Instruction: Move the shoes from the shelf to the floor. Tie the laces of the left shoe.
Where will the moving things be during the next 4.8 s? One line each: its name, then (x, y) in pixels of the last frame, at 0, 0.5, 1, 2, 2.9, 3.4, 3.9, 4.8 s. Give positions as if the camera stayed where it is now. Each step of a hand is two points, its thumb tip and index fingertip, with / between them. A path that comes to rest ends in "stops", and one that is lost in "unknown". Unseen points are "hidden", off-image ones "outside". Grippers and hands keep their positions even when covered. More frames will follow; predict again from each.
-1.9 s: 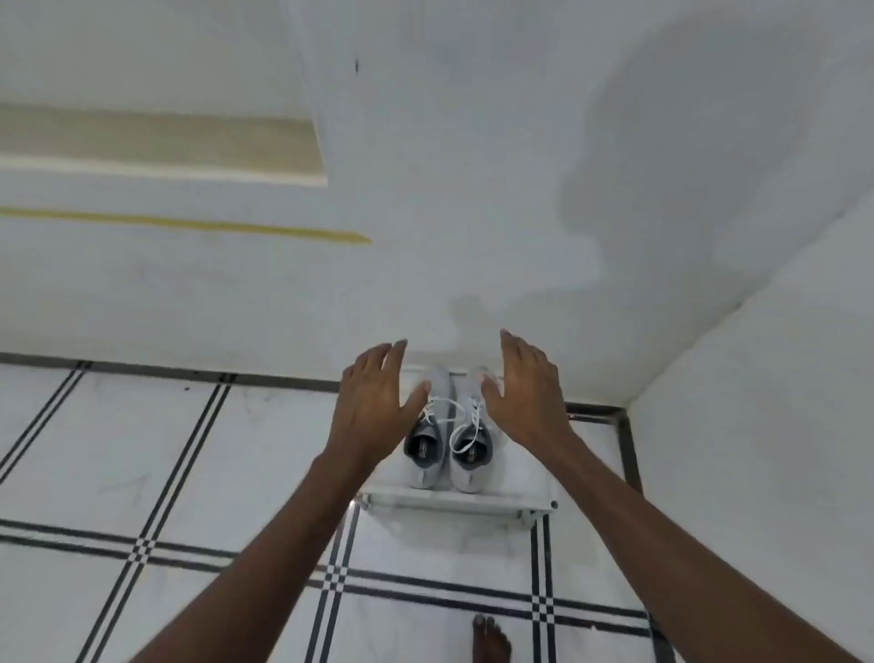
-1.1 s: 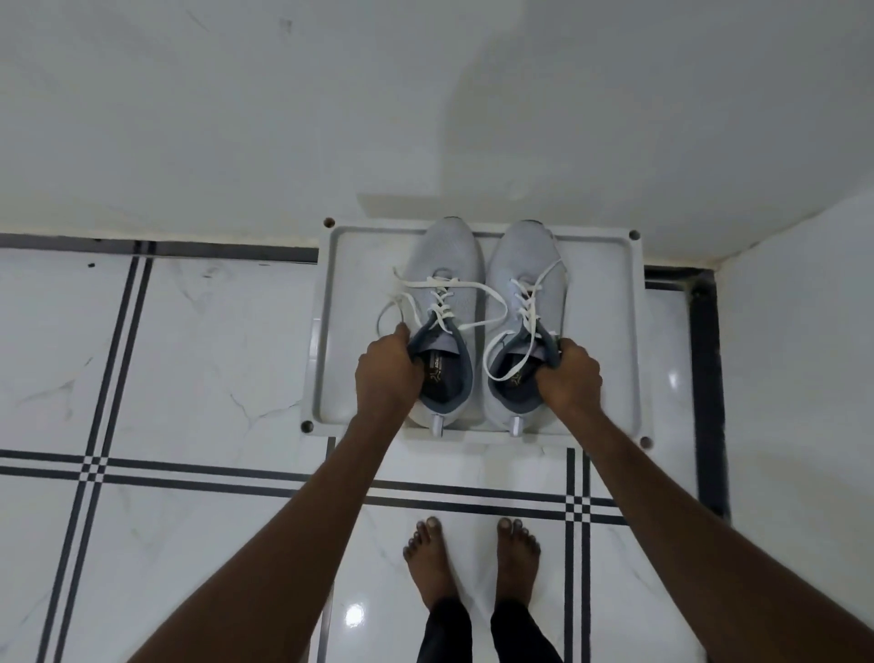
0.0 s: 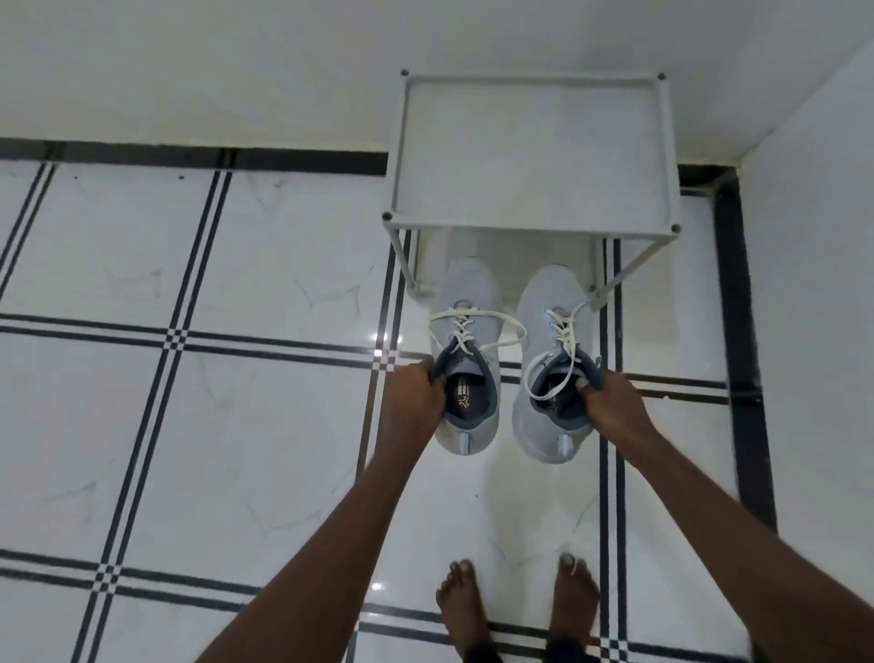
grey sneaker with white laces: (466, 358) (466, 399) (446, 392) (442, 393) (441, 404) (441, 403) (439, 403) (439, 396)
grey sneaker with white laces: (553, 364) (521, 401) stops
left hand: (433, 374)/(438, 373) (445, 412)/(448, 408) (429, 405)/(428, 405) (418, 393)/(417, 405) (423, 370)/(433, 359) (439, 375)/(444, 372) (428, 384)/(432, 379) (406, 401)/(393, 382)
right hand: (579, 377)/(577, 385) (536, 414)/(539, 415) (495, 392)/(501, 362) (458, 391)/(467, 405) (456, 359)/(464, 363) (450, 339)/(454, 343) (432, 381)/(428, 379) (485, 380)/(492, 366)

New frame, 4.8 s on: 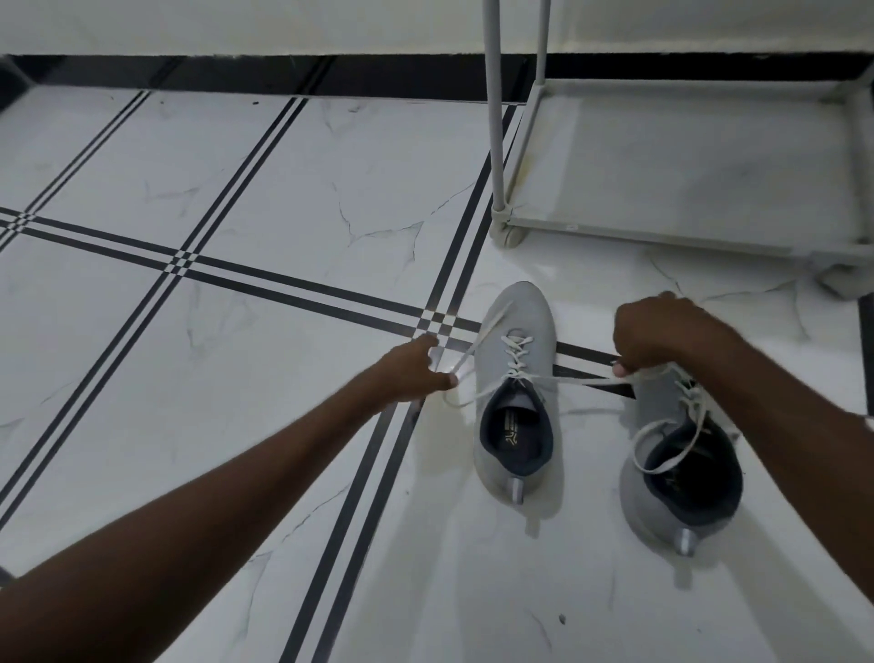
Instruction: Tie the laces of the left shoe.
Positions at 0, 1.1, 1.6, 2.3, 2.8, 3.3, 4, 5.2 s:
grey sneaker with white laces: (516, 390) (514, 412) (500, 420) (494, 413) (500, 409) (497, 409) (506, 401) (504, 405)
left hand: (455, 382)/(438, 351) (448, 410)/(445, 419) (460, 336)/(462, 355) (503, 364)/(511, 349) (516, 361)/(524, 373) (504, 375)/(501, 369) (450, 384)/(452, 388) (494, 401)/(481, 398)
right hand: (615, 373)/(632, 351) (558, 399)/(586, 419) (554, 360)/(546, 371) (526, 371)/(509, 345) (512, 373)/(511, 352) (520, 367)/(516, 368) (572, 377)/(570, 402) (535, 388)/(532, 379)

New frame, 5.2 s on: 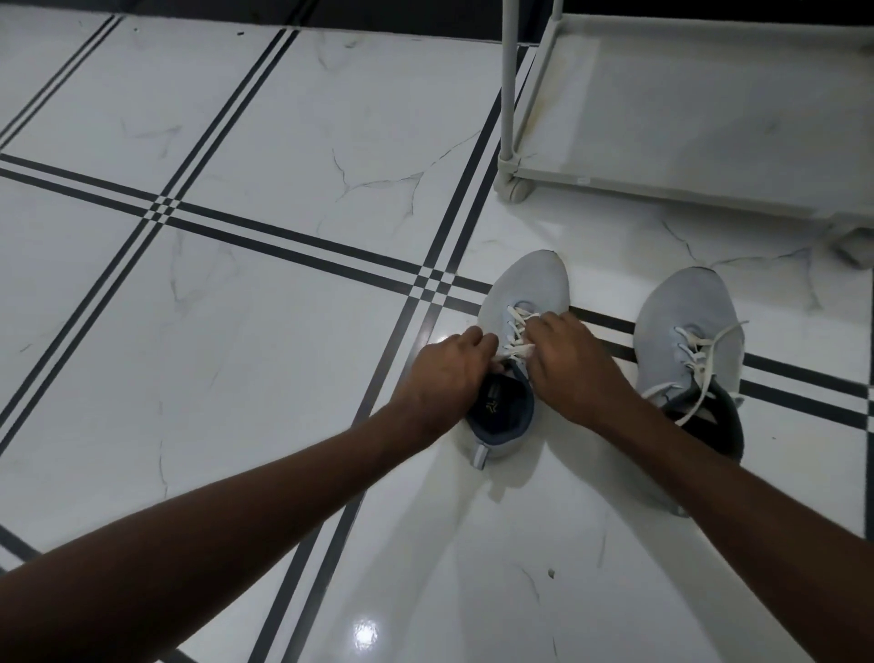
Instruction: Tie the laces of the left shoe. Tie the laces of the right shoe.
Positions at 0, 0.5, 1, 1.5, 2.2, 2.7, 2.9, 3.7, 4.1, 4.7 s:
grey sneaker with white laces: (513, 355) (515, 358) (608, 367) (671, 369) stops
grey sneaker with white laces: (690, 385) (690, 385) (704, 391) (704, 391) (697, 389) (690, 390) (704, 390) (722, 393) (710, 393) (712, 393)
left hand: (494, 360)/(481, 357) (485, 359)/(477, 353) (571, 334)/(549, 311) (700, 419)/(680, 363) (668, 389)/(652, 373) (603, 350)/(590, 357) (639, 295)/(621, 299) (770, 373)/(745, 372) (742, 334)/(743, 331) (715, 316)/(713, 316)
right hand: (537, 348)/(534, 339) (548, 368)/(545, 370) (675, 346)/(669, 328) (759, 408)/(775, 429) (734, 394)/(744, 415) (772, 412)/(798, 440) (791, 391)/(810, 412) (765, 284)/(751, 287) (746, 321)/(737, 317) (721, 348)/(704, 339)

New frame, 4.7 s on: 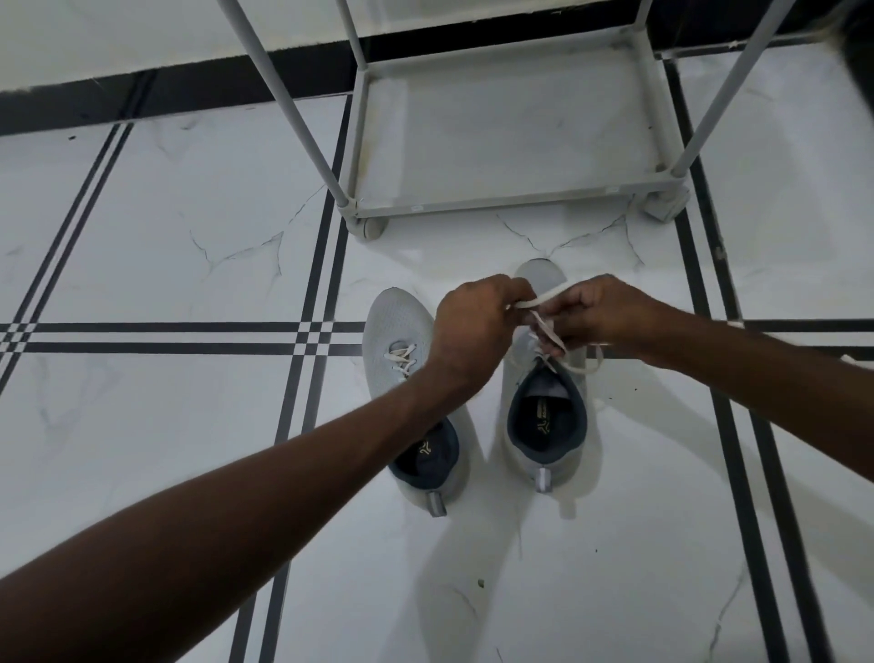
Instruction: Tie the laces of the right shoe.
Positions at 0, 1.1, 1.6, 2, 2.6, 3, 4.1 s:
grey sneaker with white laces: (545, 375) (545, 373) (555, 379) (560, 378) (553, 378) (554, 378) (566, 376)
left hand: (528, 307)/(529, 307) (521, 362)/(516, 362) (497, 383)/(485, 404) (498, 345)/(495, 369) (536, 323)/(552, 318) (554, 341)/(563, 344) (547, 358)/(527, 360)
right hand: (548, 331)/(536, 326) (571, 368)/(591, 388) (605, 378)/(624, 394) (626, 353)/(636, 379) (579, 340)/(561, 324) (569, 342)/(557, 322) (579, 348)/(582, 346)

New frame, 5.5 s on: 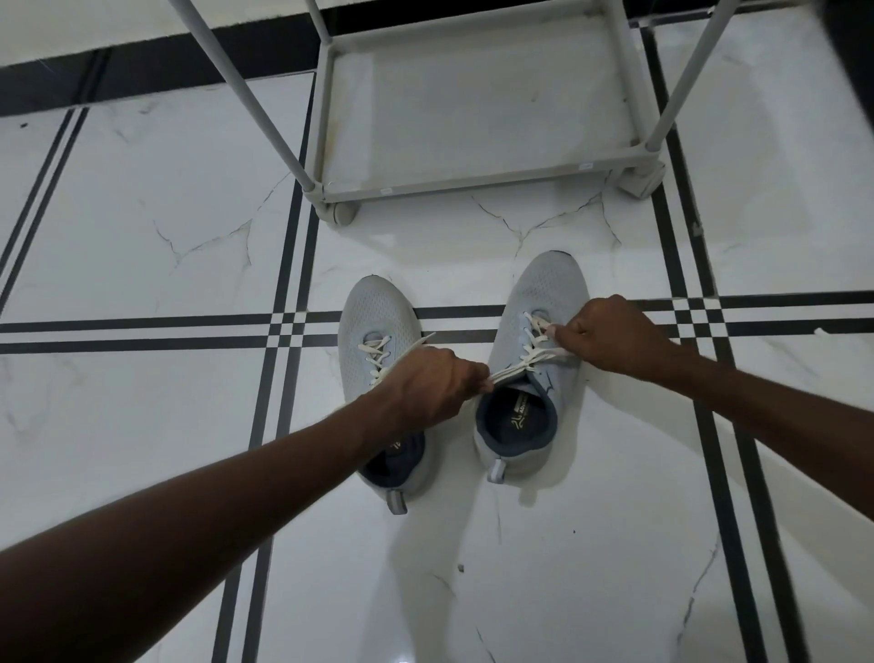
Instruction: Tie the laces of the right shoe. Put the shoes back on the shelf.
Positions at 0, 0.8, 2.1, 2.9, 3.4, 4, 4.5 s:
grey sneaker with white laces: (382, 380) (382, 380) (377, 392) hidden hidden hidden outside
grey sneaker with white laces: (531, 364) (532, 369) (498, 393) (584, 101) hidden outside outside
left hand: (484, 376)/(478, 380) (496, 368)/(495, 352) (386, 452)/(369, 423) (148, 303)/(90, 178) unknown
right hand: (550, 329)/(593, 353) (553, 365)/(543, 342) (518, 435)/(533, 409) (725, 202)/(712, 185) unknown

